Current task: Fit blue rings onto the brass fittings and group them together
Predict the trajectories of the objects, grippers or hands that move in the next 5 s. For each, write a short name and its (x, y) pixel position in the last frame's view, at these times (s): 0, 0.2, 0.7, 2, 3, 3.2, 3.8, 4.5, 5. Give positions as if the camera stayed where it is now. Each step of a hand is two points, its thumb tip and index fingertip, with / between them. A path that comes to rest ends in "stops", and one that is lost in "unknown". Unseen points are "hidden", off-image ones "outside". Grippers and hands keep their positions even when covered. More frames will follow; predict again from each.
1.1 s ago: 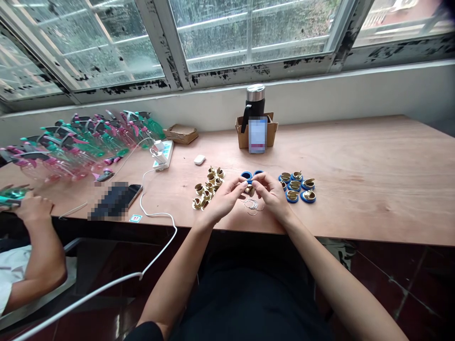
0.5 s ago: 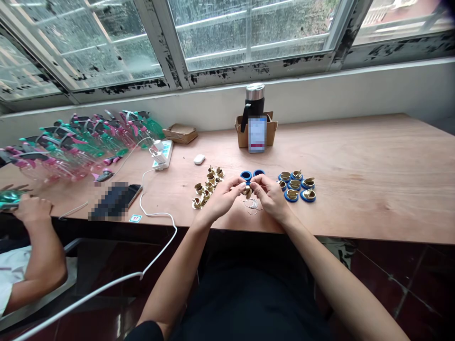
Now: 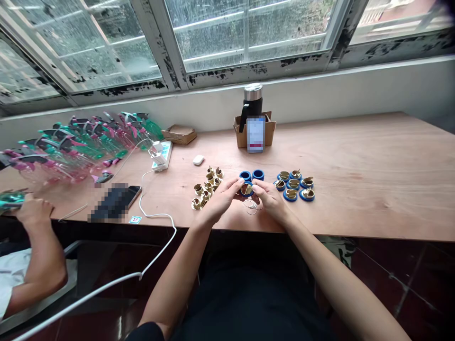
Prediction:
brass fitting with blue ring: (247, 189) (248, 190) (247, 186) (249, 184) (237, 181) (239, 181) (245, 199) (245, 200) (245, 185)
thin wire ring: hidden hidden hidden hidden hidden (255, 205) (258, 179) (252, 187) (255, 183)
left hand: (247, 180)/(250, 188) (247, 179)/(249, 193) (246, 176)/(246, 192) (246, 177)/(250, 193) (243, 179)/(246, 172) (239, 181)/(245, 175) (255, 191)/(254, 192) (257, 186)/(252, 195) (255, 194)/(255, 174)
right hand: (251, 185)/(255, 197) (253, 185)/(256, 197) (252, 185)/(257, 202) (254, 183)/(254, 199) (263, 209)/(264, 212) (260, 207)/(266, 212) (261, 177)/(264, 186) (255, 184)/(256, 192) (259, 182)/(260, 189)

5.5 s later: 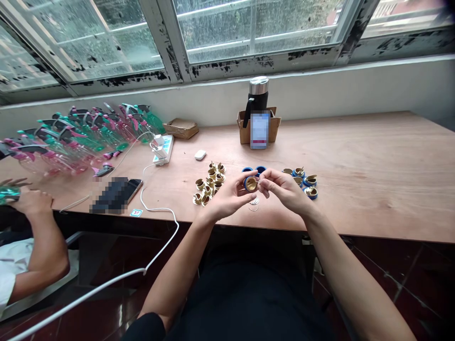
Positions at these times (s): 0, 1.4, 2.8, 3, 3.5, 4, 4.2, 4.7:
brass fitting with blue ring: (251, 184) (253, 186) (257, 180) (255, 178) (250, 187) (284, 163) (313, 162) (309, 171)
left hand: (262, 197)/(262, 175) (262, 194)/(259, 183) (263, 190)/(266, 176) (259, 183)/(257, 173) (265, 192)/(252, 189) (245, 174)/(241, 174) (226, 168)/(224, 169) (221, 170)/(220, 167)
right hand: (263, 181)/(264, 187) (256, 193)/(255, 197) (261, 181)/(264, 184) (259, 187)/(259, 190) (253, 199)/(245, 190) (280, 169)/(283, 160) (310, 163)/(313, 156) (312, 168)/(306, 166)

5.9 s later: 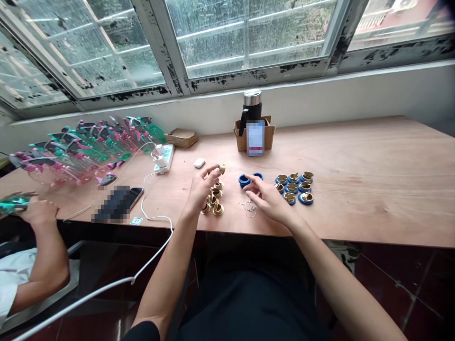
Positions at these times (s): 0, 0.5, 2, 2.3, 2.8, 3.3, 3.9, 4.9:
brass fitting: (220, 170) (219, 179) (233, 187) (236, 187) (239, 187) (244, 188) (243, 192) (243, 195)
blue ring: (244, 178) (244, 179) (236, 190) (239, 189) (240, 190) (245, 188) stops
left hand: (220, 170)/(220, 167) (217, 176)/(217, 172) (237, 182)/(237, 176) (239, 180)/(240, 178) (240, 181)/(237, 177) (248, 184)/(244, 178) (243, 182)/(244, 195) (244, 187)/(242, 198)
right hand: (248, 192)/(244, 177) (246, 195)/(240, 181) (246, 197)/(238, 190) (246, 191)/(241, 191) (248, 187)/(249, 181) (250, 188)/(250, 182) (249, 190)/(246, 185) (248, 189)/(245, 188)

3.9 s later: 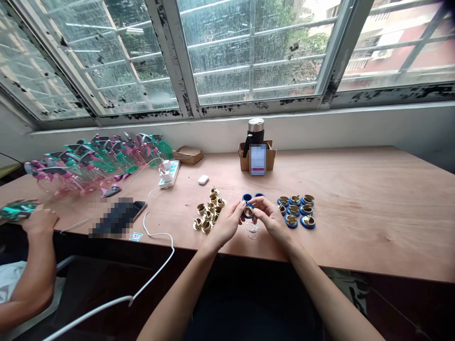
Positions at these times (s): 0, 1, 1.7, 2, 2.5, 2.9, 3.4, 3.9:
right hand: (253, 209)/(250, 205) (252, 208)/(249, 207) (255, 206)/(254, 205) (252, 208)/(253, 214) (255, 206)/(253, 213) (254, 207)/(255, 217) stops

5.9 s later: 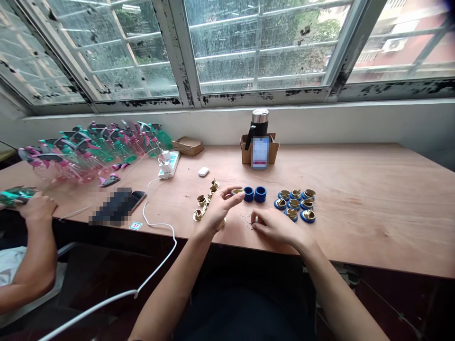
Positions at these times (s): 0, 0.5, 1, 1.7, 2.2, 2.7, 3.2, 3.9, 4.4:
brass fitting: (237, 192) (240, 195) (242, 208) (246, 209) (246, 199) (251, 202) (252, 203) (254, 206) (254, 206)
blue ring: (237, 195) hidden hidden hidden (244, 199) (253, 202) (253, 203) (253, 206) (254, 207)
thin wire ring: hidden (250, 219) (255, 200) (253, 204) (253, 201) (257, 202) (258, 203) (256, 207) (256, 207)
left hand: (246, 195)/(243, 188) (247, 194)/(248, 191) (249, 201)/(249, 201) (257, 201)/(253, 211) (252, 209)/(253, 192) (260, 209)/(256, 199) (261, 213)/(256, 199) (257, 219)/(253, 202) (255, 221)/(251, 207)
right hand: (256, 224)/(255, 226) (256, 221)/(257, 225) (255, 204)/(259, 209) (255, 203)/(255, 208) (257, 202)/(257, 204) (259, 206)/(261, 211) (259, 206)/(262, 210) (259, 213)/(261, 219) (261, 215)/(260, 222)

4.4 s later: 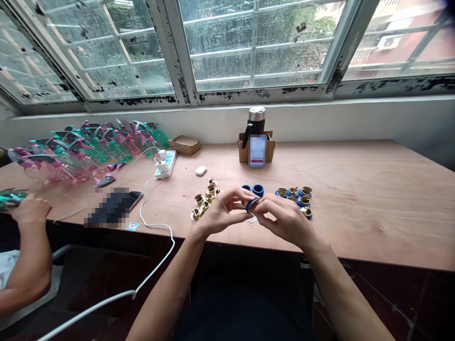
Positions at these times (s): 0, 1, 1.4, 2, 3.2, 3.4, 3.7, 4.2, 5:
brass fitting: (251, 205) (249, 202) (250, 203) (249, 200) (274, 211) (276, 211) stops
blue ring: (251, 206) (250, 202) (252, 203) (253, 201) (274, 213) (275, 214) stops
brass fitting: (210, 187) (210, 187) (210, 187) (210, 187) (211, 187) (212, 186) (213, 184) (213, 182) (228, 187)
left hand: (253, 219)/(248, 205) (256, 218)/(251, 197) (256, 220)/(254, 196) (259, 215)/(255, 196) (219, 185)/(218, 181) (219, 184)/(218, 184) (220, 182)/(218, 186) (219, 180)/(218, 182) (224, 181)/(227, 181)
right hand: (258, 213)/(257, 220) (255, 206)/(257, 201) (255, 202)/(260, 198) (267, 193)/(266, 192) (275, 207)/(275, 212) (276, 206)/(277, 212) stops

